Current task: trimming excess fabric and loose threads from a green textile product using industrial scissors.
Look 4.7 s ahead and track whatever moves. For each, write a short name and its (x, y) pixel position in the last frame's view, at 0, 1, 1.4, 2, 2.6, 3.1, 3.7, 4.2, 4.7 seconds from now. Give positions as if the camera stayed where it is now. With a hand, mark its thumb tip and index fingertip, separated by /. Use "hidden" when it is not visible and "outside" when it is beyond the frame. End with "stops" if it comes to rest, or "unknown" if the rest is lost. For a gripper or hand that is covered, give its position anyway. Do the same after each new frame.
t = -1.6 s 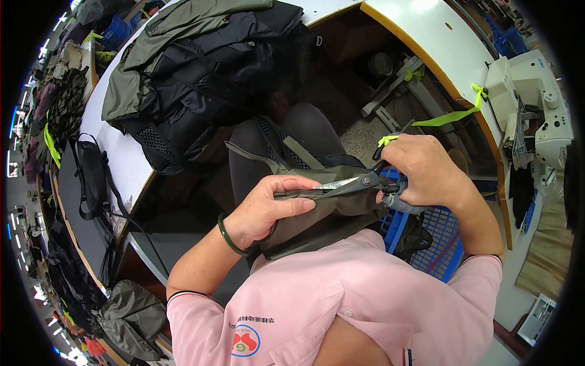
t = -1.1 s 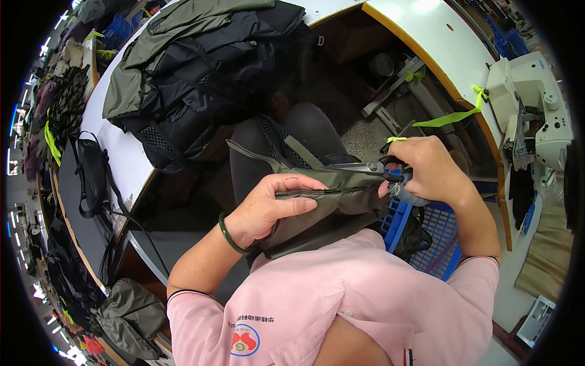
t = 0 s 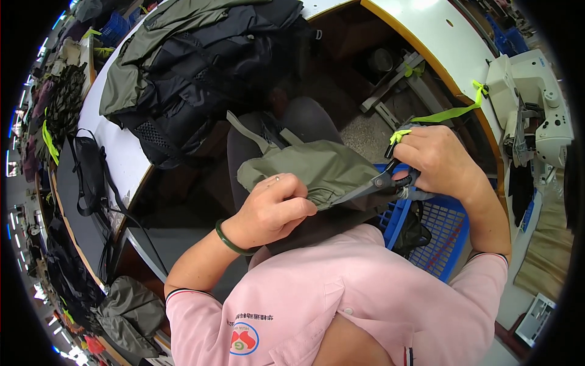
large scissors with wrapped handles: (378, 183) (371, 163) (366, 170) (365, 173) (378, 173) (378, 184) (377, 173) (521, 197) hidden
olive green backpack piece: (315, 183) (319, 198) (318, 201) (318, 204) (321, 174) (325, 178) (320, 175) (404, 181) (457, 262)
olive green backpack piece: (194, 37) (194, 37) (194, 37) (194, 37) (194, 37) (194, 37) (194, 37) (194, 37) (202, 17)
left hand: (302, 211)/(309, 212) (312, 192)/(308, 172) (319, 193)/(316, 173) (321, 195)/(319, 178) (292, 197)/(299, 201) (299, 203)/(299, 207) (297, 202)/(298, 206) (207, 79)/(198, 78) (165, 21)/(157, 28)
right hand: (404, 172)/(410, 160) (377, 195)/(387, 158) (379, 199)/(396, 163) (377, 200)/(397, 170) (389, 198)/(407, 166) (403, 186)/(410, 162) (389, 194)/(399, 159) (512, 213)/(522, 183) (539, 257)/(543, 246)

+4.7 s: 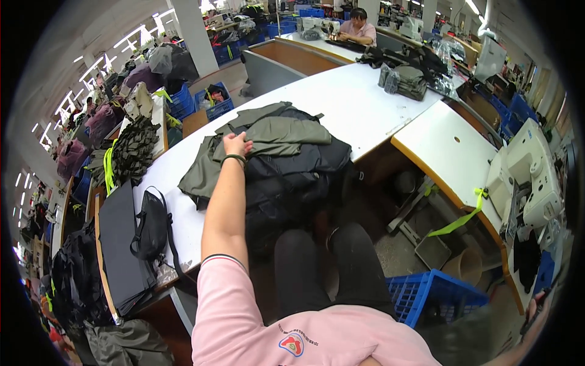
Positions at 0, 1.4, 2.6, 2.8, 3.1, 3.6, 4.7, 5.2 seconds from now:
large scissors with wrapped handles: hidden hidden hidden (401, 229) (406, 216) (406, 230) (410, 217) (416, 216)
olive green backpack piece: (272, 139) (335, 244) (332, 241) (318, 244) (324, 258) (339, 264) (311, 268) (324, 276)
left hand: (244, 133)/(235, 134) (385, 278)/(395, 272) (281, 207)/(279, 213) (273, 227)/(273, 238) (281, 247)/(275, 238) (349, 260)/(347, 256) (347, 244)/(339, 243) (354, 266)/(348, 249)
right hand: (537, 302)/(541, 292) (362, 244)/(361, 231) (430, 211)/(428, 196) (394, 223)/(388, 210) (382, 240)/(387, 229) (391, 237)/(388, 224) (382, 225)/(395, 204) (400, 222)/(401, 220)

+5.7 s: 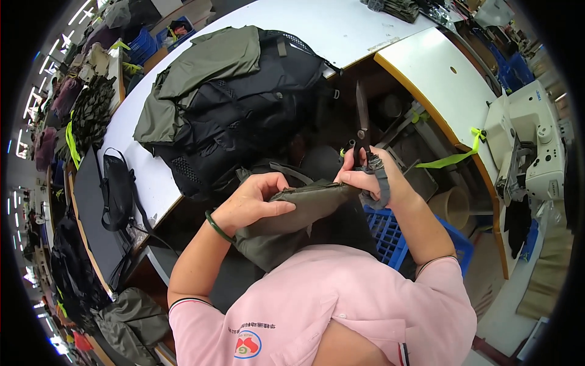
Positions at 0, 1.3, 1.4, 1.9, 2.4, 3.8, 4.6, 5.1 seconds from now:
large scissors with wrapped handles: (363, 137) (376, 184) (376, 184) (375, 183) (377, 182) (358, 202) (360, 202) (361, 186)
left hand: (294, 209)/(288, 200) (302, 218)/(294, 208) (302, 218)/(294, 208) (303, 219)/(295, 210) (302, 220)/(296, 209) (315, 224)/(308, 216) (318, 225)/(312, 216) (317, 223)/(312, 211)
right hand: (341, 178)/(347, 170) (398, 175)/(395, 163) (398, 174)/(395, 162) (394, 171)/(396, 161) (391, 181)/(396, 166) (370, 227)/(389, 196) (374, 229)/(390, 197) (375, 203)/(386, 180)

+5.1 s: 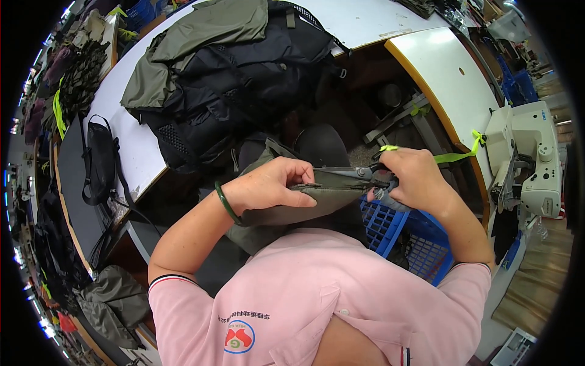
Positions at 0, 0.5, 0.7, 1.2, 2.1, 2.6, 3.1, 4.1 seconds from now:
large scissors with wrapped handles: (363, 173) (376, 181) (386, 185) (389, 194) (392, 185) (387, 186) (385, 186) (380, 188)
olive green backpack piece: (297, 205) (305, 176) (310, 169) (308, 175) (309, 187) (314, 189) stops
left hand: (313, 207)/(309, 194) (303, 199)/(300, 194) (290, 204)/(288, 205) (288, 212)/(285, 210) (297, 200)/(284, 191) (304, 201)/(289, 191) (305, 203)/(291, 191) (308, 206)/(294, 193)
right hand: (376, 193)/(390, 170) (367, 202)/(374, 189) (374, 208)/(384, 194) (406, 197)/(415, 181) (403, 194)/(416, 173) (409, 186)/(414, 171) (406, 186)/(411, 172) (398, 190)/(407, 176)

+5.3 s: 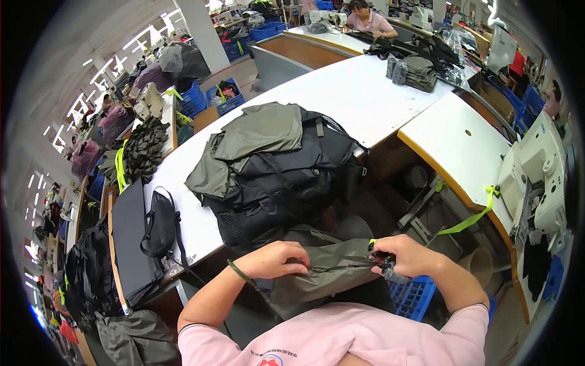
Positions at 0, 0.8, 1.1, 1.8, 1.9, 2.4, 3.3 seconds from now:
large scissors with wrapped handles: (380, 262) (394, 266) (395, 271) (381, 283) (376, 288) (389, 278) (380, 280)
olive green backpack piece: (320, 274) (330, 272) (334, 273) (327, 270) (318, 268) (327, 268) (308, 285)
left hand: (308, 272)/(307, 266) (298, 280)/(302, 288) (307, 284)/(311, 285) (346, 286)/(347, 271) (346, 284)/(348, 274) (343, 285)/(343, 284) (339, 280)/(334, 272)
right hand: (375, 272)/(376, 259) (398, 264)/(398, 257) (397, 269)/(397, 262) (384, 283)/(384, 274) (381, 287)/(381, 278) (401, 279)/(409, 262) (376, 289)/(381, 275)

